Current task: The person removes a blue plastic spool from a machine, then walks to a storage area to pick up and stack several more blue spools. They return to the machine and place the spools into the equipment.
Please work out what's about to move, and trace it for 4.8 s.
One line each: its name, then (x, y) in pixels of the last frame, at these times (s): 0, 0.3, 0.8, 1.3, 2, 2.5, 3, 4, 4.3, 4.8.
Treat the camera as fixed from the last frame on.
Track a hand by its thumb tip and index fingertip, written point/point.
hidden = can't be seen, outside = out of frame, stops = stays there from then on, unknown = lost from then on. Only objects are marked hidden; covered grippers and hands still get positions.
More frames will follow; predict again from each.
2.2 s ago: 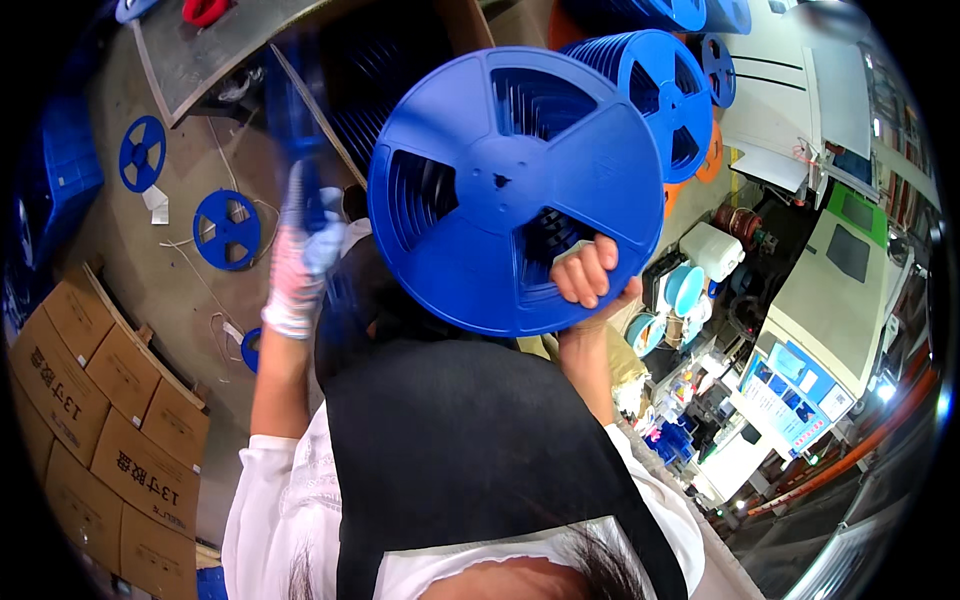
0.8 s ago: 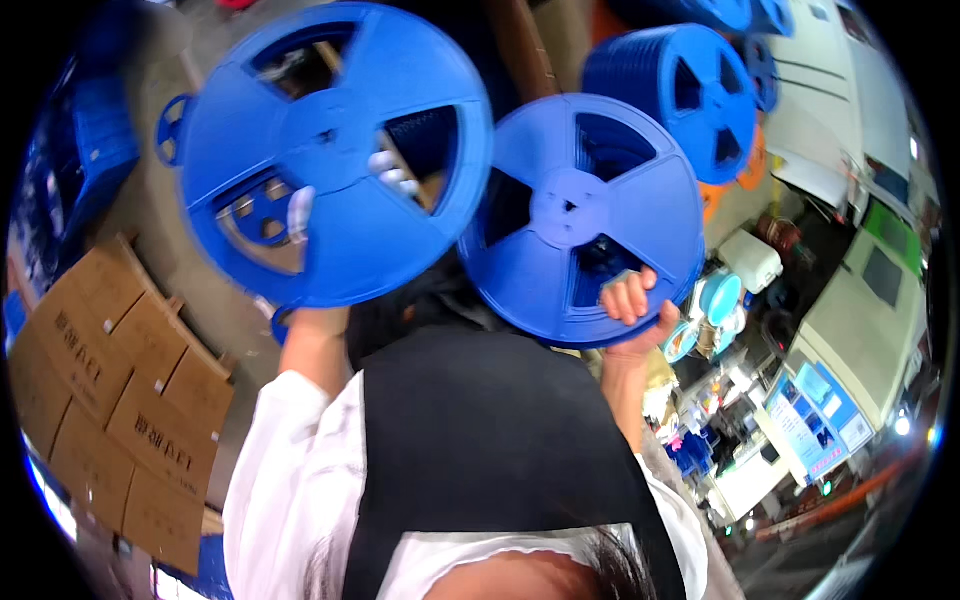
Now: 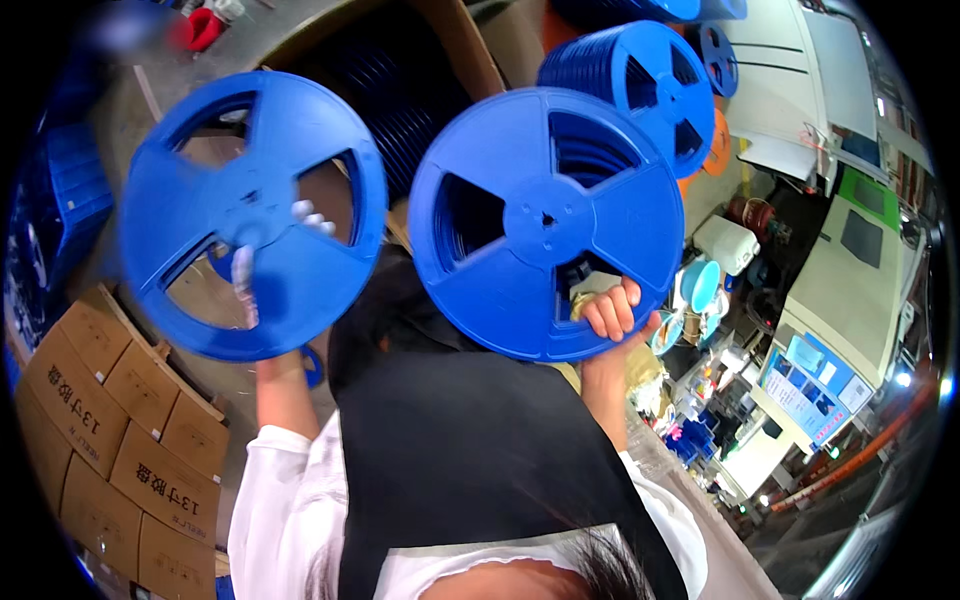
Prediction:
stack of blue plastic spools: (546, 222) (548, 245) (546, 261) (550, 256) (543, 237) (506, 210) (486, 248) (553, 280) (544, 280) (537, 273)
small bunch of blue plastic spools: (252, 213) (355, 133) (337, 119) (386, 160) (363, 183) (398, 235) (402, 262) (364, 130) (352, 104) (366, 104)
left hand: (251, 244)/(307, 202) (374, 146)/(369, 133) (339, 122)/(362, 120) (358, 193)/(412, 177) (349, 187)/(402, 170) (406, 218)/(432, 231) (411, 240)/(432, 253) (363, 121)/(378, 118) (359, 98)/(371, 100) (348, 104)/(359, 111)
right hand: (661, 315)/(637, 300) (637, 313)/(612, 301) (622, 320)/(600, 312) (625, 313)/(603, 301) (570, 285)/(563, 254) (487, 293)/(491, 259) (497, 260)/(480, 247) (593, 320)/(579, 313) (585, 324)/(570, 318) (577, 323)/(562, 316)

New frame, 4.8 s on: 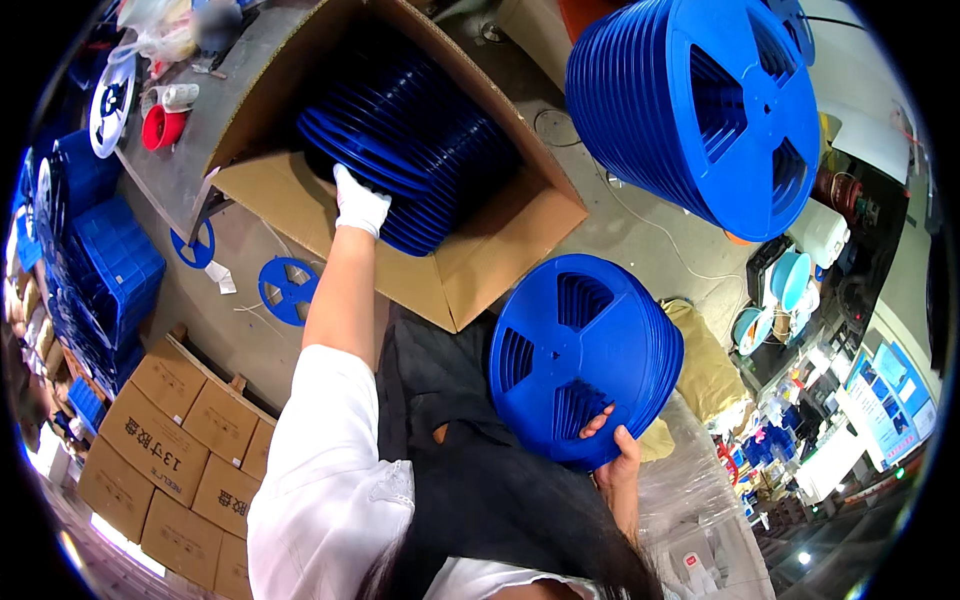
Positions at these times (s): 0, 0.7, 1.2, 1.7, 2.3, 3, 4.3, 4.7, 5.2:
stack of blue plastic spools: (582, 358) (557, 363) (505, 370) (499, 411) (486, 417) (513, 394) (557, 400) stops
left hand: (340, 163)/(362, 160) (364, 313)/(376, 291) (444, 422)/(440, 405) (471, 451)/(469, 449) (435, 426)/(446, 421) (408, 396)/(378, 347) (307, 434)/(311, 410) (303, 433)/(305, 411) (314, 444)/(317, 420)
right hand: (621, 428)/(610, 409) (659, 437)/(615, 419) (671, 468)/(624, 457) (652, 512)/(598, 500) (647, 521)/(585, 509) (673, 488)/(622, 482) (650, 417)/(610, 400) (660, 425)/(631, 414) (669, 442)/(641, 431)

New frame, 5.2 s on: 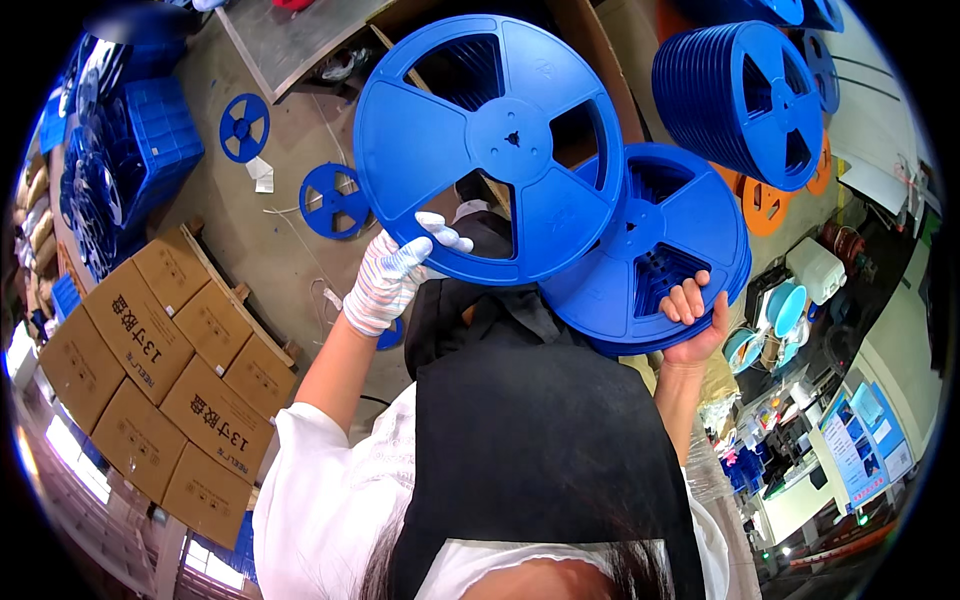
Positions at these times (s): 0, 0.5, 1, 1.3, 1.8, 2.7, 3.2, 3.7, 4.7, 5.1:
stack of blue plastic spools: (648, 249) (644, 221) (631, 222) (651, 254) (663, 263) (656, 267) (659, 273) (674, 271) stops
small bunch of blue plastic spools: (490, 148) (371, 132) (456, 125) (556, 165) (565, 217) (504, 161) (520, 145) (493, 124) (471, 80) (457, 86)
left hand: (426, 242)/(437, 220) (394, 224)/(381, 202) (485, 232)/(481, 181) (498, 256)/(528, 229) (489, 297)/(512, 267) (383, 190)/(399, 176) (418, 189)/(436, 174) (478, 112)/(479, 105) (457, 89)/(456, 71) (442, 97)/(439, 81)
right hand: (727, 293)/(708, 279) (744, 328)/(723, 317) (756, 304)/(731, 298) (757, 293)/(730, 290) (743, 262)/(703, 231) (699, 289)/(678, 278) (704, 295)/(685, 286) (708, 300)/(691, 290) (697, 303)/(680, 295) (696, 300)/(679, 293)

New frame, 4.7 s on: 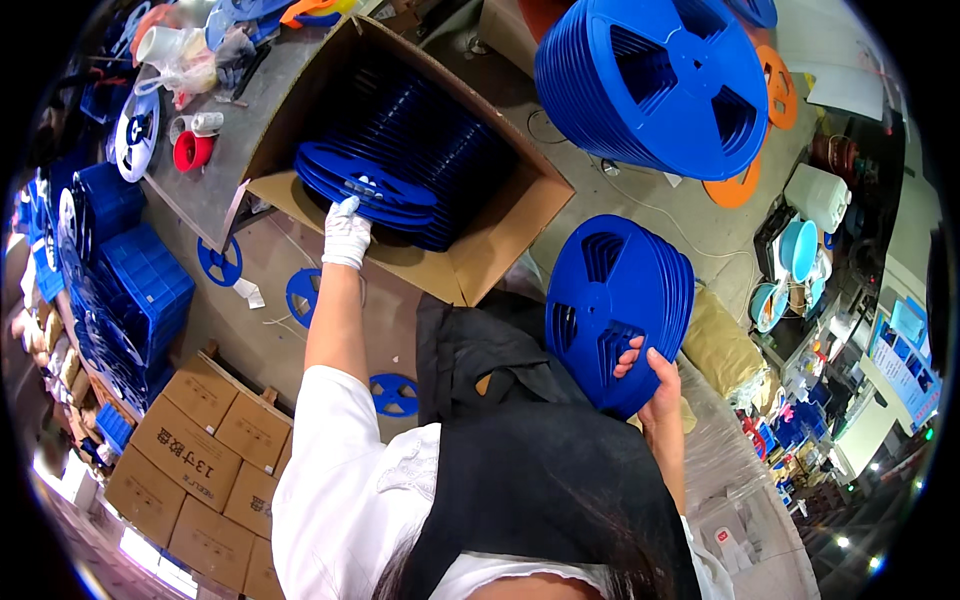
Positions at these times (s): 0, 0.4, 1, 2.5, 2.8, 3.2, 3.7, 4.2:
stack of blue plastic spools: (618, 313) (616, 313) (612, 315) (451, 369) (454, 368) (434, 364) (362, 339) (381, 315)
left hand: (355, 200)/(350, 179) (342, 217)/(338, 197) (371, 196)/(367, 186) (416, 367)/(422, 361) (391, 321)/(393, 321) (404, 390)/(410, 372) (338, 384)/(336, 362) (285, 395)/(279, 380)
right hand: (653, 349)/(636, 340) (650, 348)/(634, 340) (646, 351)/(631, 344) (621, 462)/(567, 451) (628, 462)/(572, 453) (617, 454)/(558, 448) (547, 351)/(471, 371) (413, 301)/(387, 287)

